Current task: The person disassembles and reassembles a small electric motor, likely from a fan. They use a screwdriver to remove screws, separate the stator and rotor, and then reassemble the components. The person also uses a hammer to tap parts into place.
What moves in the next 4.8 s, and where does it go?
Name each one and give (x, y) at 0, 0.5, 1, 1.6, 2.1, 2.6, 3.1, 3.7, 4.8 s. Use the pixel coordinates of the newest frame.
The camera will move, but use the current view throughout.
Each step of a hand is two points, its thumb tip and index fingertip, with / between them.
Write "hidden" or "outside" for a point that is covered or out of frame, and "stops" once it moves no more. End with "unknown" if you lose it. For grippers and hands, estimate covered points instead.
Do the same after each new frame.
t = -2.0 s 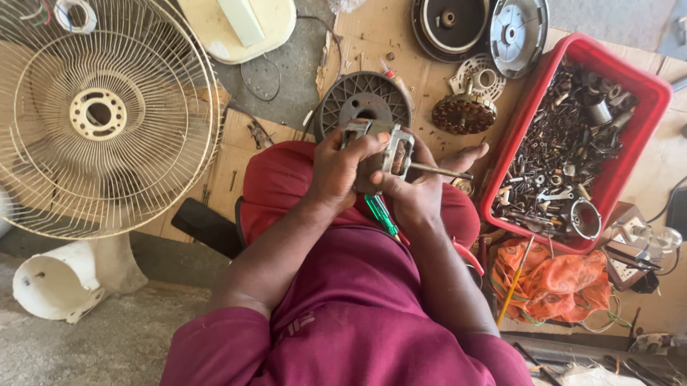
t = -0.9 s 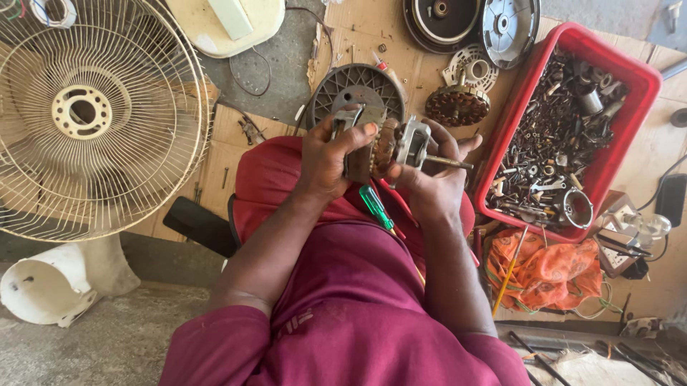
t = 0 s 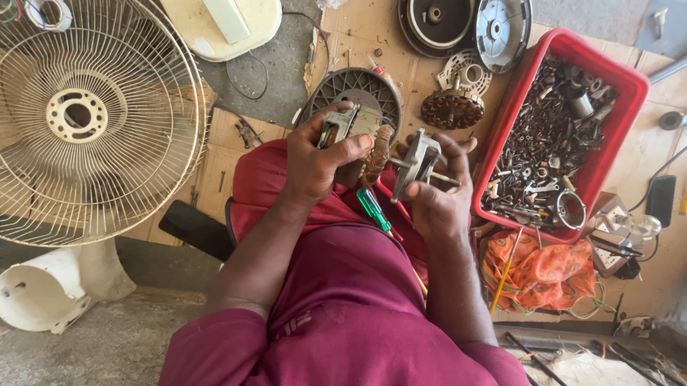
motor stator with copper windings: (356, 139) (357, 144) (355, 145) (366, 142) (366, 145) (375, 143) (379, 116) (324, 74) (365, 130)
grey metal motor end cover: (416, 165) (421, 174) (420, 175) (422, 141) (426, 138) (426, 152) (447, 155) (513, 169) hidden
motor rotor with steel shaft: (374, 154) (372, 158) (370, 158) (376, 143) (384, 145) (405, 150) (393, 123) (348, 83) (372, 136)
left hand: (360, 140)/(355, 108) (354, 143)/(355, 109) (346, 138)/(355, 110) (332, 111)/(379, 115) (374, 138)/(382, 125) (385, 144)/(389, 135) (397, 137)/(380, 97) (350, 92)/(323, 59) (362, 147)/(362, 111)
right hand: (414, 189)/(437, 136) (405, 212)/(444, 144) (405, 201)/(438, 140) (400, 170)/(433, 105) (401, 171)/(429, 106) (399, 183)/(438, 115) (419, 182)/(478, 103) (461, 192)/(527, 104) (446, 173)/(460, 123)

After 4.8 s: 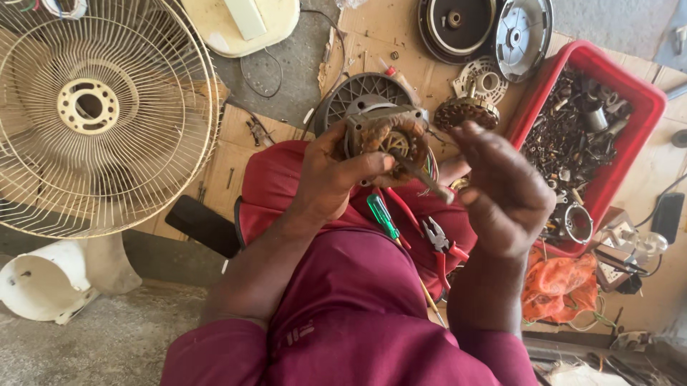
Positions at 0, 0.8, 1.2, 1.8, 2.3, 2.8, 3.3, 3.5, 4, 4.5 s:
motor stator with copper windings: (386, 142) (383, 149) (377, 147) (359, 149) (341, 149) (351, 151) (347, 146) (345, 148) (339, 146) (340, 145)
motor rotor with steel shaft: (394, 148) (389, 149) (386, 148) (369, 154) (348, 151) (360, 155) (367, 148) (361, 150) stops
left hand: (383, 160)/(384, 122) (376, 146)/(378, 132) (367, 144)/(370, 132) (359, 166)/(351, 137) (340, 165)/(329, 141) (355, 168)/(342, 140) (351, 164)/(338, 138) (350, 164)/(336, 140) (343, 159)/(315, 132) (342, 159)/(318, 131)
right hand: (472, 193)/(489, 143) (432, 162)/(437, 113) (416, 149)/(439, 137) (411, 188)/(437, 165) (489, 374)/(485, 373) (467, 331)/(459, 321) (443, 159)/(444, 166) (415, 157)/(425, 189) (403, 156)/(420, 186) (404, 160)/(416, 180)

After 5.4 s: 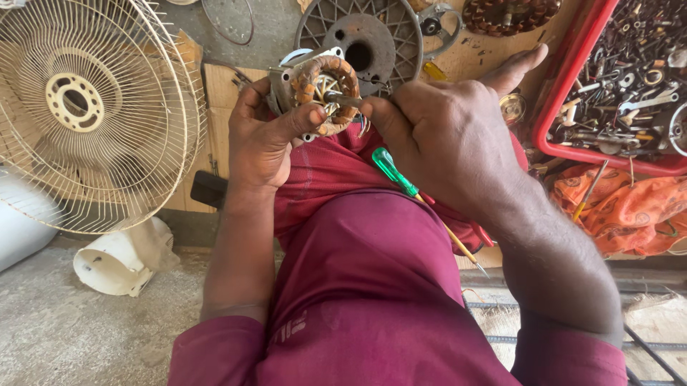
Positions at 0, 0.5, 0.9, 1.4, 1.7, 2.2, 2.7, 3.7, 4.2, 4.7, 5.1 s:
motor stator with copper windings: (316, 92) (309, 88) (310, 88) (314, 99) (323, 79) (379, 59) (371, 64) (360, 41) stops
motor rotor with steel shaft: (328, 95) (334, 92) (386, 103) (482, 111) (507, 95) (520, 74) (499, 66) (391, 111) (226, 94) (215, 108) (240, 124)
left hand: (315, 110)/(294, 76) (303, 101)/(289, 70) (292, 98)/(287, 70) (304, 111)/(296, 74) (304, 86)/(312, 77) (367, 61)/(364, 43) (365, 63)/(335, 42) (378, 138)/(386, 92) (216, 106)/(219, 77) (208, 117)/(210, 93) (240, 130)/(234, 106)
right hand: (373, 108)/(402, 131) (400, 100)/(424, 122) (531, 104)/(530, 152) (608, 125)/(578, 150) (618, 124)/(588, 143) (623, 125)/(594, 140) (611, 123)/(586, 128) (496, 178)/(481, 129) (582, 262)/(576, 255) (492, 271)/(489, 267) (509, 221)/(512, 215)

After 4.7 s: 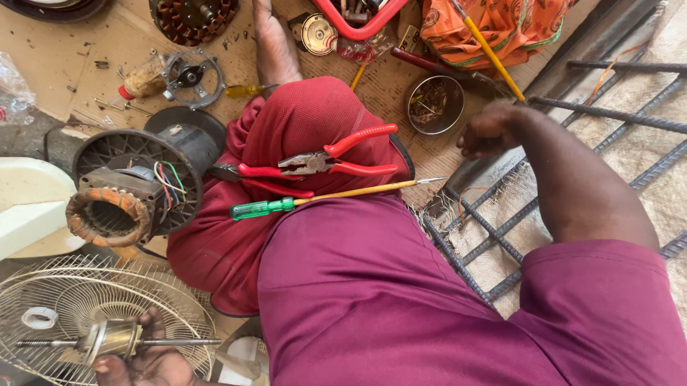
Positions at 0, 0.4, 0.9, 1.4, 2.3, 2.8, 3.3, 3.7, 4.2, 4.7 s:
motor rotor with steel shaft: (111, 341) (123, 340) (126, 339) (141, 327) (149, 315) (144, 325) (147, 315) (148, 314) (155, 313) (151, 320)
small thin washer: hidden hidden hidden hidden hidden hidden (161, 210) (160, 239) (176, 240) (178, 243)
left hand: (100, 363)/(108, 328) (111, 358)/(118, 327) (110, 359)/(115, 327) (145, 338)/(125, 320) (159, 325)/(136, 304) (159, 334)/(141, 311) (165, 327)/(141, 302) (164, 324)/(144, 299) (170, 326)/(151, 297) (171, 331)/(148, 306)
right hand: (465, 147)/(461, 145) (424, 98)/(426, 86) (422, 98)/(427, 88) (421, 73)/(423, 77) (417, 82)/(423, 78) (406, 35)/(404, 20) (174, 208)/(156, 202) (177, 239)/(161, 236) (192, 241)/(179, 238) (204, 247)/(178, 252)

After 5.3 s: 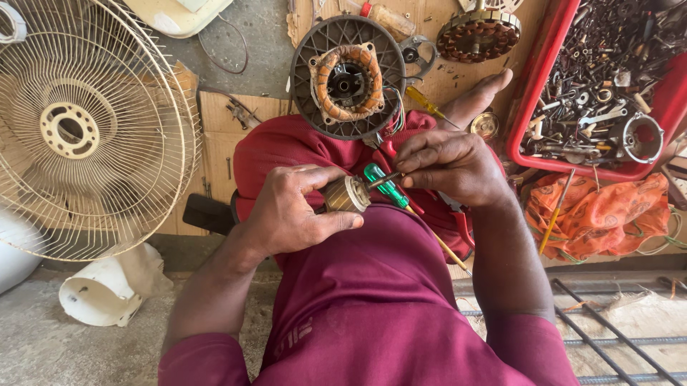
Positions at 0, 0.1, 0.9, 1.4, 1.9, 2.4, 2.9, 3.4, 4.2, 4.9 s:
small thin washer: (399, 175) (396, 177) (380, 182) (381, 182) (383, 181) (396, 177) (410, 167) (411, 165) (413, 161) (396, 178)
right hand: (408, 187)/(404, 171) (404, 189)/(401, 171) (392, 190)/(388, 145) (392, 192)/(389, 150) (395, 191)/(391, 152) (408, 187)/(408, 146) (431, 177)/(427, 155) (419, 170)/(417, 163) (424, 166)/(413, 144) (408, 186)/(401, 172)

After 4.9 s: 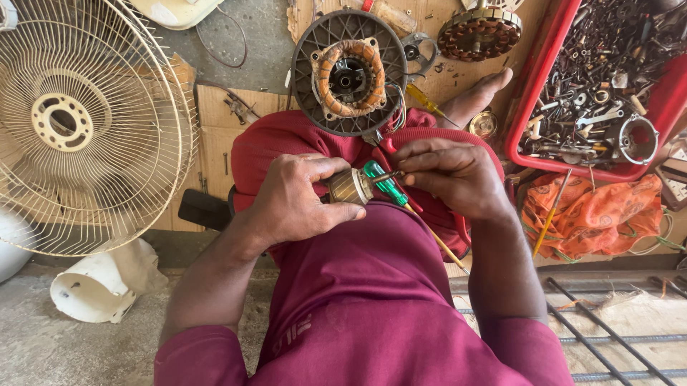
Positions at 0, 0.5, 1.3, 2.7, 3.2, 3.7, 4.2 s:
motor stator with copper windings: (349, 78) (349, 78) (349, 78) (353, 84) (367, 93) (345, 78) (341, 51)
motor rotor with steel shaft: (350, 188) (356, 189) (398, 147) (492, 147) (472, 159) (425, 157) (384, 116)
small thin washer: (398, 174) (378, 183) hidden hidden hidden hidden hidden
left hand: (359, 215)/(348, 168) (366, 215)/(354, 170) (400, 172)/(398, 134) (346, 82)/(320, 60) (380, 128)/(339, 56) (348, 120)/(335, 44) (350, 119)/(316, 9)
right hand: (410, 182)/(404, 167) (385, 193)/(380, 171) (458, 225)/(454, 167) (495, 182)/(485, 183) (481, 195)/(478, 186) (455, 194)/(445, 185) (428, 169)/(412, 160)

